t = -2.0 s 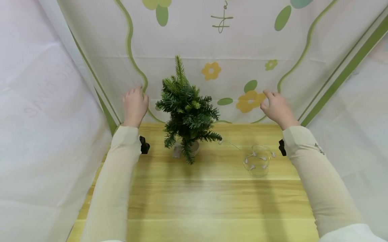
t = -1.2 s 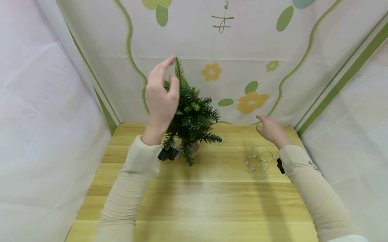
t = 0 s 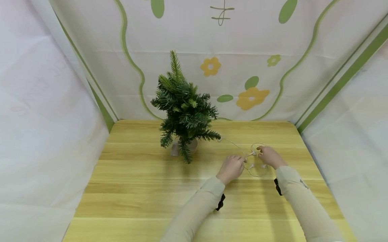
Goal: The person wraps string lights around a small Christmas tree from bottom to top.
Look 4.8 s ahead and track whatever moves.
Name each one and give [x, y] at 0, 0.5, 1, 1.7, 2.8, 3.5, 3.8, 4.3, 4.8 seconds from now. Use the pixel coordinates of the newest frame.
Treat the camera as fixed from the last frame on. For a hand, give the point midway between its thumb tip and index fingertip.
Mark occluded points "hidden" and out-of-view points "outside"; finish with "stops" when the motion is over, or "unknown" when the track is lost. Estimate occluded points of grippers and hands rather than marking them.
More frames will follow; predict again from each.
string of white bulb lights: [254, 155] [251, 156] [249, 160] [244, 159] [244, 150] [248, 148] [250, 147] [239, 146] [246, 139]
left hand: [246, 162] [244, 169] [245, 170] [243, 161] [239, 163] [233, 146] [234, 144] [230, 145] [225, 136]
right hand: [259, 153] [257, 155] [253, 162] [246, 154] [252, 145] [261, 141] [257, 132] [253, 144] [260, 142]

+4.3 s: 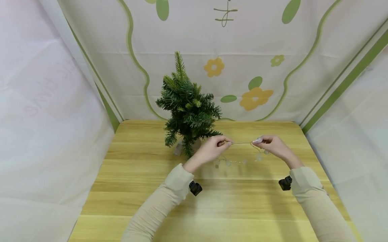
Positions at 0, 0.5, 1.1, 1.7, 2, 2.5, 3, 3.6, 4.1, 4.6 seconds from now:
string of white bulb lights: [243, 145] [249, 138] [243, 154] [254, 143] [248, 152] [260, 139] [272, 127] [268, 115] [252, 109] [243, 103]
left hand: [234, 144] [228, 135] [228, 140] [225, 138] [224, 139] [219, 146] [215, 155] [198, 150] [189, 141] [168, 130]
right hand: [256, 144] [263, 142] [280, 135] [280, 148] [277, 150] [295, 133] [314, 108] [319, 81] [310, 75] [315, 72]

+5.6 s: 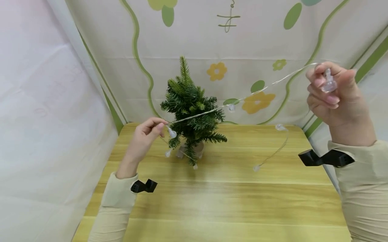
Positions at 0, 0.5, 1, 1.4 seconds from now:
string of white bulb lights: [232, 107] [258, 103] [284, 91] hidden
left hand: [166, 125] [192, 127] [208, 110] unknown
right hand: [335, 70] [374, 38] outside unknown

